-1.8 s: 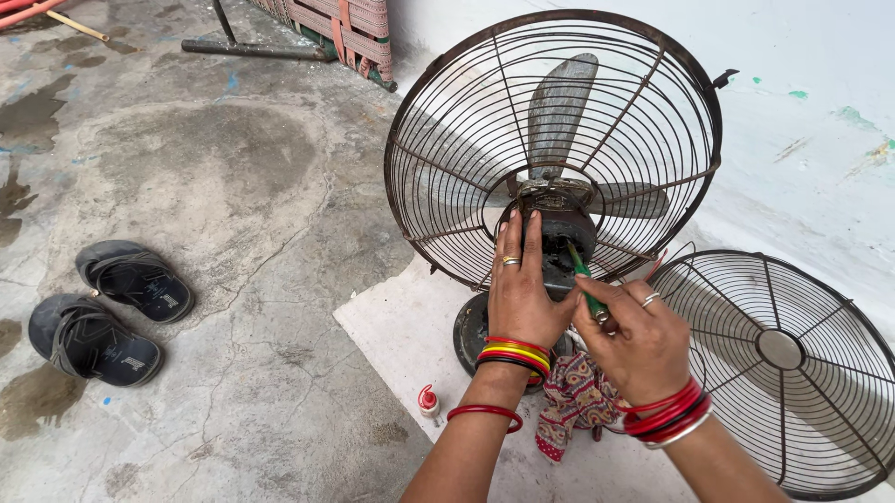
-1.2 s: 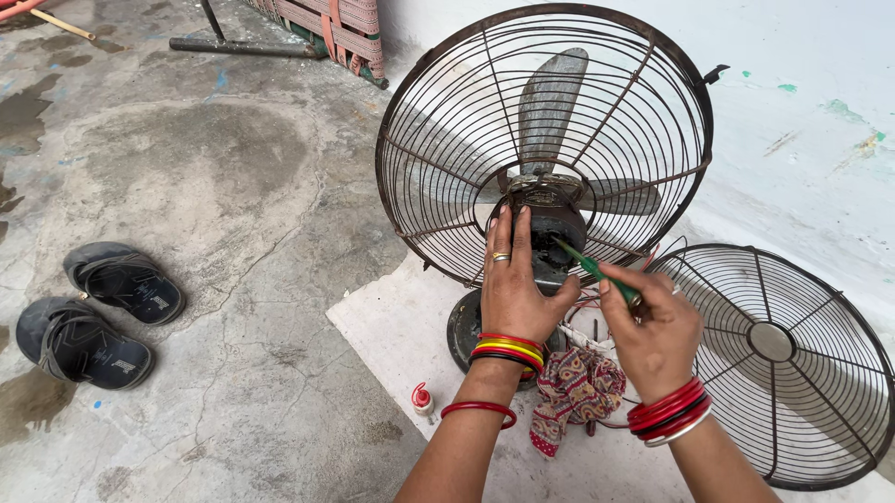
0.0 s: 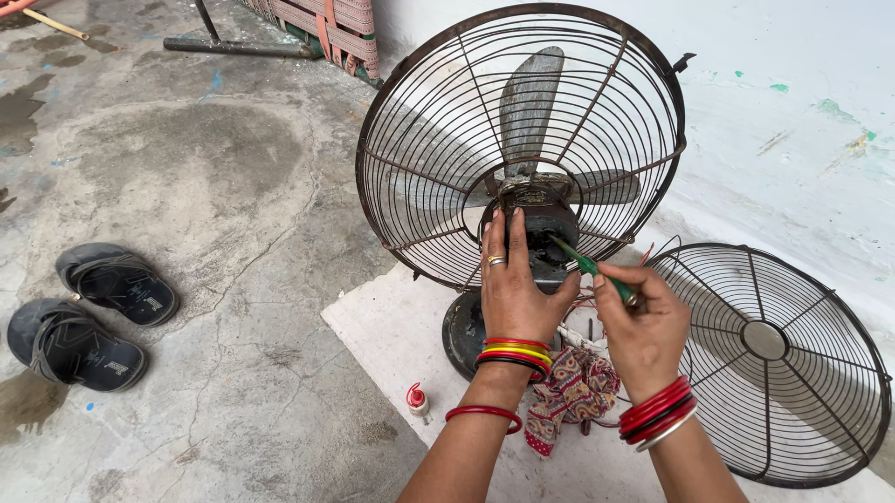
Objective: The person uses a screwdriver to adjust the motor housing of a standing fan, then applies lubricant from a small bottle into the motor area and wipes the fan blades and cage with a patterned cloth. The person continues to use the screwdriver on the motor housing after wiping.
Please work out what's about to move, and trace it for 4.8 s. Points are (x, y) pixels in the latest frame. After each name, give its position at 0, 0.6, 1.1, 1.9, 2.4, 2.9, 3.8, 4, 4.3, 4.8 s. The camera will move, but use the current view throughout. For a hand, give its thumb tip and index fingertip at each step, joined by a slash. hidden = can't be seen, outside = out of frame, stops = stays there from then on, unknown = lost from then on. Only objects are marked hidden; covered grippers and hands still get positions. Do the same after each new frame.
green-handled screwdriver: (592, 270) (566, 272) (593, 246) (574, 260) (582, 254) (580, 260) (620, 276) (610, 281) (605, 281) (577, 279)
right hand: (597, 280)/(600, 269) (558, 281)/(563, 277) (589, 261)/(577, 244) (573, 277)/(573, 256) (588, 275)/(585, 254) (582, 281)/(579, 261) (625, 290)/(633, 277) (611, 295)/(619, 285) (609, 296)/(616, 288) (598, 304)/(587, 298)

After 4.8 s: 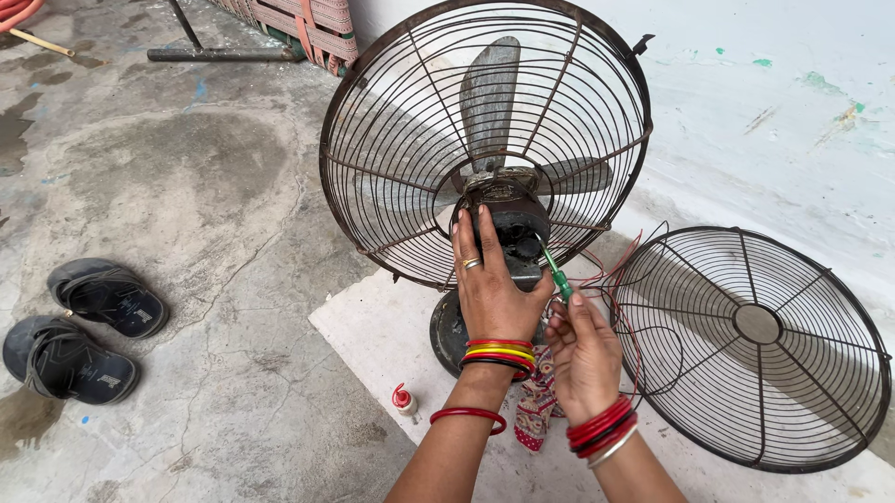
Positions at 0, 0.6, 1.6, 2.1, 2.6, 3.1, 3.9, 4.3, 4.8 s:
green-handled screwdriver: (557, 274) (564, 264) (572, 259) (570, 271) (569, 273) (574, 268) (573, 254) (573, 259) (573, 248)
right hand: (578, 299)/(568, 292) (577, 285)/(568, 271) (583, 275)/(576, 257) (582, 285)/(569, 270) (576, 291)/(571, 271) (586, 287)/(580, 269) (583, 270)/(576, 248) (585, 275)/(581, 255) (589, 261)/(577, 248)

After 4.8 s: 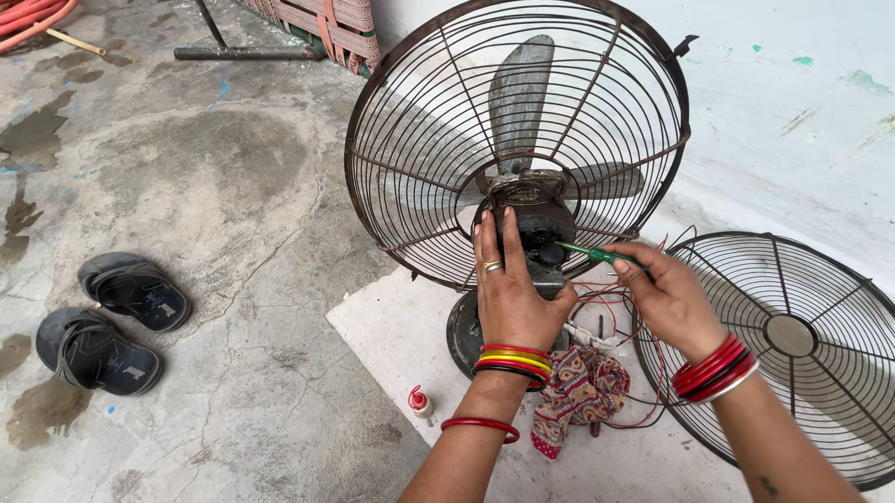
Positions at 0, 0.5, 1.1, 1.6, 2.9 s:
left hand: (565, 287)/(506, 209) (564, 288)/(505, 209) (566, 287)/(507, 208) (564, 288)/(512, 208) (561, 296)/(520, 243)
right hand: (615, 268)/(603, 255) (612, 265)/(599, 252) (613, 271)/(595, 258) (617, 260)/(603, 252) (632, 285)/(618, 273)

